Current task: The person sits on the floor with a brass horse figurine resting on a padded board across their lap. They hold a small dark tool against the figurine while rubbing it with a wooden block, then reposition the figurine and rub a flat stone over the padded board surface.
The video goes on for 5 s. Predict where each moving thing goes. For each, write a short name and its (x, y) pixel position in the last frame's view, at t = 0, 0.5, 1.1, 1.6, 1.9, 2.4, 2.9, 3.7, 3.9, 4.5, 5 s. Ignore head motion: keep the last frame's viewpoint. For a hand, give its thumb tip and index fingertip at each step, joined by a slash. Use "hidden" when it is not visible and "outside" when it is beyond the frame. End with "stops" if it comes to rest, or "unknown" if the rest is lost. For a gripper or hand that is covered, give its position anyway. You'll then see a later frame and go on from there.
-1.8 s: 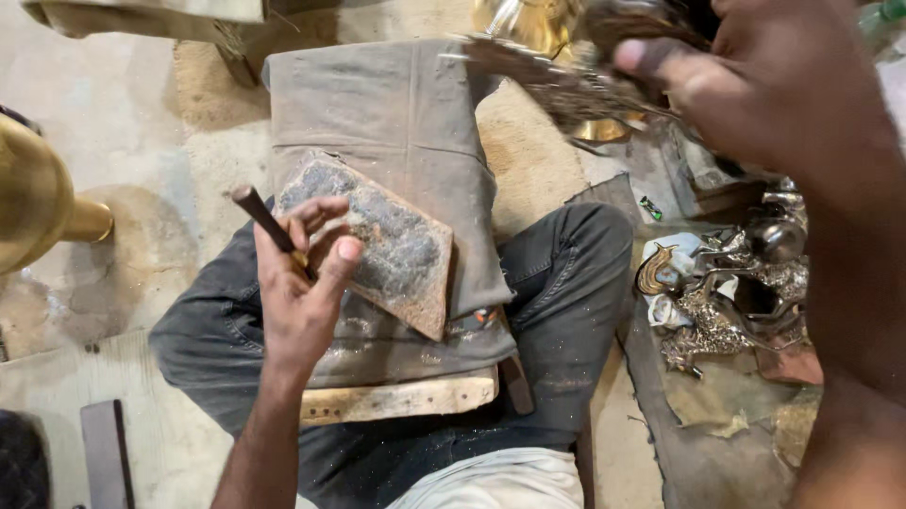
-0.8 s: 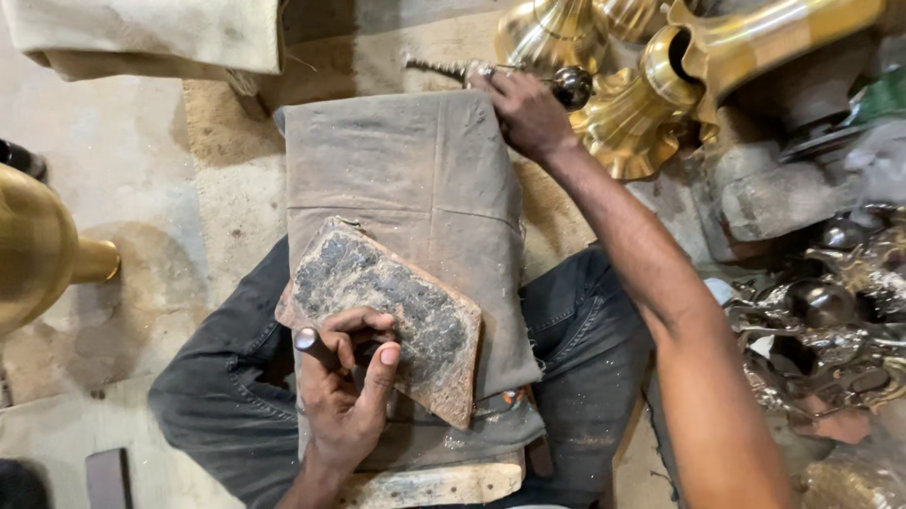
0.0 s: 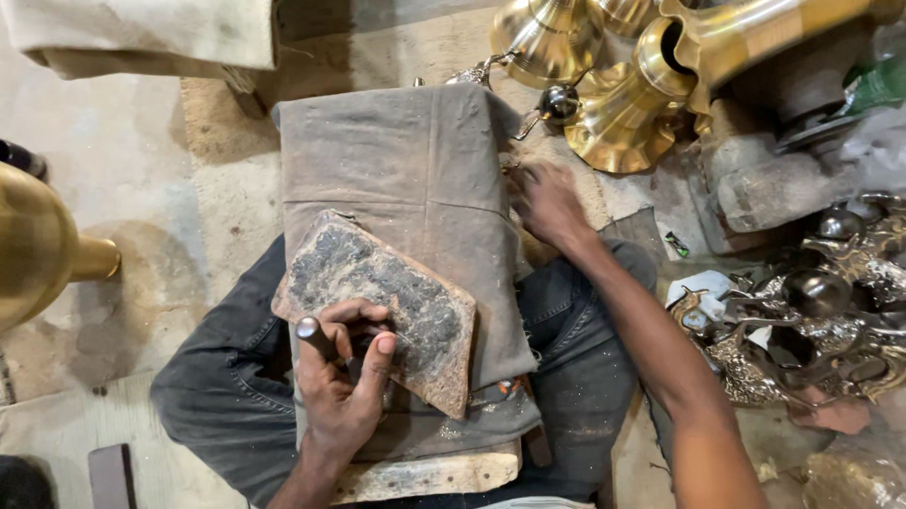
dark engraved brass horse figurine: (764, 362) (764, 362) (764, 362) (752, 371) (789, 365) (511, 224) (417, 250) stops
small dark engraving chisel: (323, 344) (301, 356) (294, 351) (420, 319) (429, 292) (279, 88) (50, 332) (138, 398) (118, 492) (101, 483) (203, 394)
worn rectangular brick slab: (379, 307) (379, 307) (379, 307) (389, 313) (394, 302) (363, 169) (368, 196) stops
left hand: (384, 336)/(351, 351) (376, 347)/(336, 360) (378, 340)/(335, 346) (361, 370)/(396, 295) (384, 356)/(398, 261) (356, 194)/(294, 79) (139, 279)/(124, 277) (181, 356)/(146, 376) (162, 438)/(141, 450) (139, 481)/(120, 454) (225, 431)/(202, 389)
right hand: (500, 193)/(502, 162) (593, 315)/(623, 273) (722, 372)/(783, 335) (705, 372)/(747, 332) (742, 385)/(794, 333) (502, 271)/(516, 168) (649, 244)/(656, 224) (568, 361)/(574, 332) (567, 367)/(570, 341) (642, 310)/(639, 290) (498, 443)/(464, 400)

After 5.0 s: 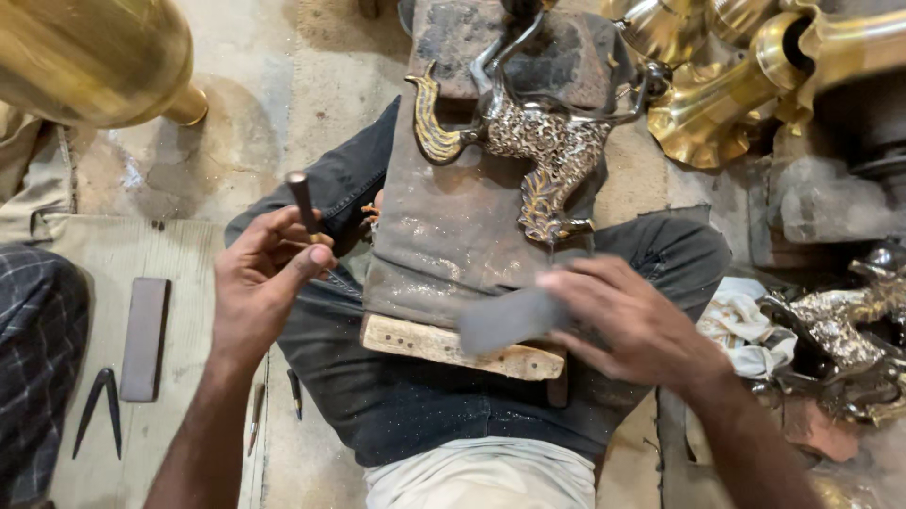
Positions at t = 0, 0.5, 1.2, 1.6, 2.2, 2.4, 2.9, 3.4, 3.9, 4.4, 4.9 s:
small dark engraving chisel: (309, 215) (314, 222) (418, 251) (561, 316) (541, 313) (540, 316) (543, 328) (529, 313) (536, 322) (520, 294) (495, 266)
flat grey sharpening stone: (512, 320) (493, 283) (481, 261) (494, 281) (486, 274) (485, 275) (488, 286) (486, 284) (488, 287) (486, 285) (480, 282)
left hand: (320, 253)/(307, 212) (331, 255)/(320, 223) (410, 281)/(417, 249) (491, 299)/(486, 246) (475, 300)/(464, 228) (477, 304)/(466, 227) (491, 317)/(457, 246) (493, 317)/(458, 248) (492, 314)/(454, 250) (493, 314)/(458, 241) (496, 317)/(456, 240)
right hand: (554, 342)/(545, 284) (462, 337)/(467, 287) (487, 317)/(499, 269) (561, 330)/(560, 294) (551, 333)/(542, 307) (550, 338)/(539, 310) (556, 359)/(546, 326) (541, 345)/(526, 307) (553, 346)/(528, 298) (542, 361)/(516, 293) (535, 333)/(510, 282)

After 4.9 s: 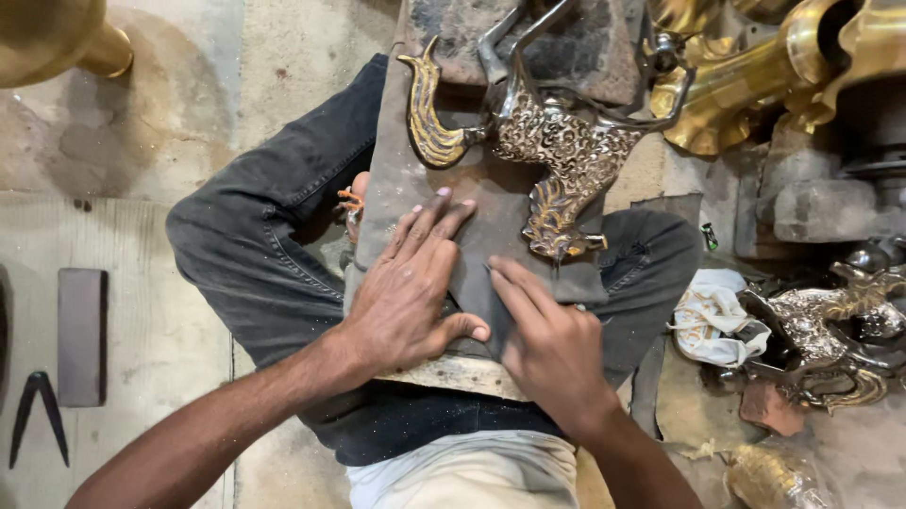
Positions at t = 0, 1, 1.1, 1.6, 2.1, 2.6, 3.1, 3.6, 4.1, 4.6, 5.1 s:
small dark engraving chisel: (491, 273) (519, 317) (531, 334) (517, 317) (495, 285) (483, 268) (484, 268) (484, 265) (495, 276) (502, 288) (512, 304)
right hand: (531, 347)/(508, 293) (548, 379)/(521, 314) (553, 379)/(527, 318) (542, 382)/(519, 313) (529, 351)/(506, 293) (513, 337)/(495, 281) (518, 333)/(497, 282) (519, 328)/(495, 278) (527, 335)/(501, 281) (533, 339)/(506, 290) (543, 361)/(514, 305)

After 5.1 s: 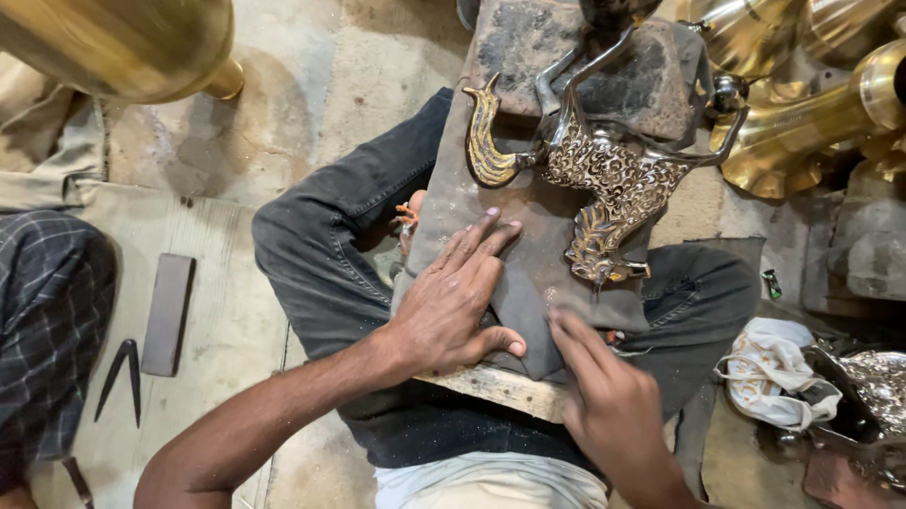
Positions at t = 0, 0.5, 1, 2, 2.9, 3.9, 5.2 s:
small dark engraving chisel: (552, 322) (560, 334) (562, 343) (570, 351) (564, 341) (567, 350) (560, 329)
right hand: (578, 383)/(553, 323) (581, 388)/(560, 331) (591, 404)/(565, 344) (590, 406)/(565, 347) (585, 394)/(565, 339) (587, 400)/(566, 348) (583, 395)/(559, 330)

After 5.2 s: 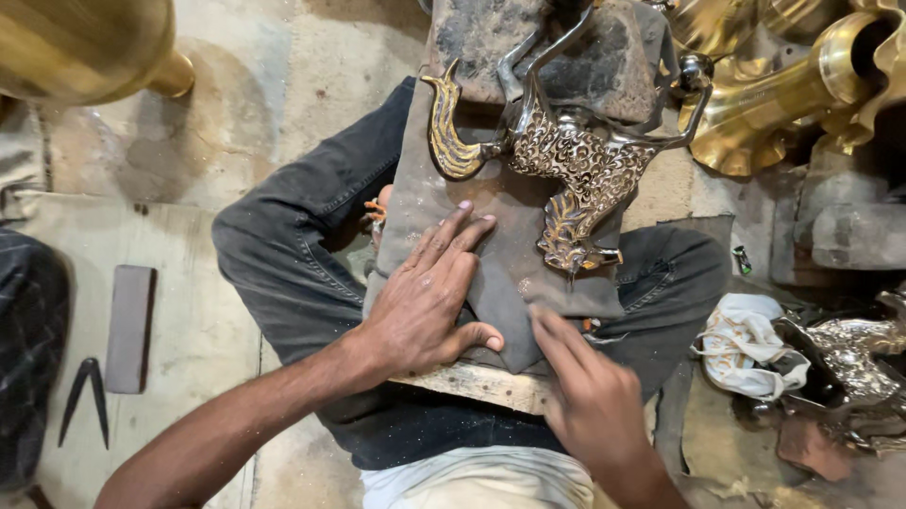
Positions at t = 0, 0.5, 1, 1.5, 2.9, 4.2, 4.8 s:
small dark engraving chisel: (535, 318) (548, 342) (545, 339) (532, 319) (513, 284) (632, 327) (624, 339)
flat grey sharpening stone: (501, 311) (505, 312) (504, 311) (503, 312) (497, 308) (519, 420) (512, 418)
left hand: (506, 346)/(472, 257) (507, 344)/(476, 253) (507, 348)/(473, 258) (507, 349)/(474, 261) (507, 347)/(472, 263) (491, 471)/(477, 476) (484, 444)/(479, 450)
right hand: (561, 382)/(534, 319) (571, 388)/(544, 331) (569, 392)/(546, 338) (552, 385)/(530, 314) (544, 357)/(522, 299) (634, 345)/(637, 323) (622, 352)/(627, 328)

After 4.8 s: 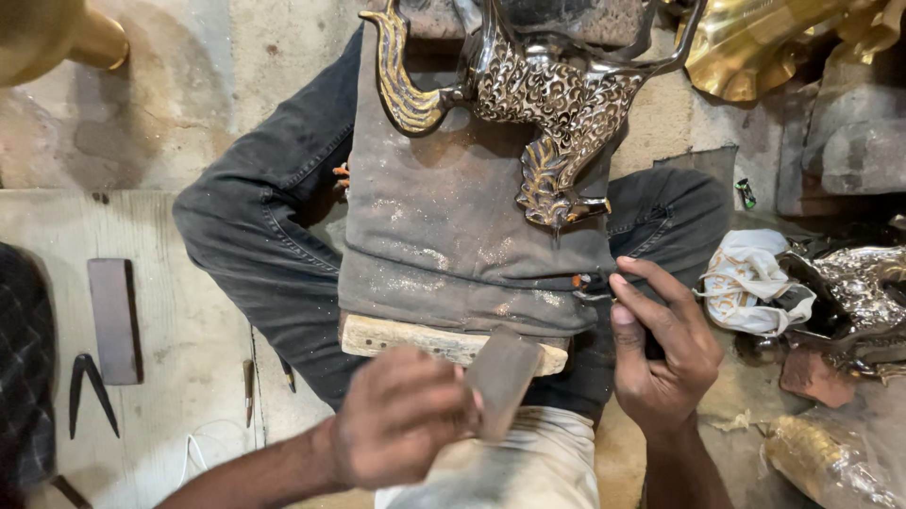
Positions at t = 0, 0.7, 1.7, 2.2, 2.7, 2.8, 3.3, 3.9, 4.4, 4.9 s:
small dark engraving chisel: (616, 290) (547, 312) (541, 298) (509, 253) (497, 237) (522, 277) (534, 298) (518, 272) (507, 250) (496, 238)
flat grey sharpening stone: (500, 382) (493, 278) (493, 276) (490, 276) (486, 275) (494, 275) (496, 276) (494, 275) (491, 274) (487, 271)
left hand: (472, 410)/(466, 417) (491, 259)/(482, 207) (496, 272)/(487, 206) stops
right hand: (614, 303)/(618, 278) (551, 331)/(547, 303) (555, 332)/(533, 288) (540, 320)/(517, 269) (530, 298)/(510, 255) (544, 317)/(523, 271) (550, 334)/(532, 291) (542, 328)/(523, 276) (534, 314)/(514, 262) (528, 300)/(507, 252)

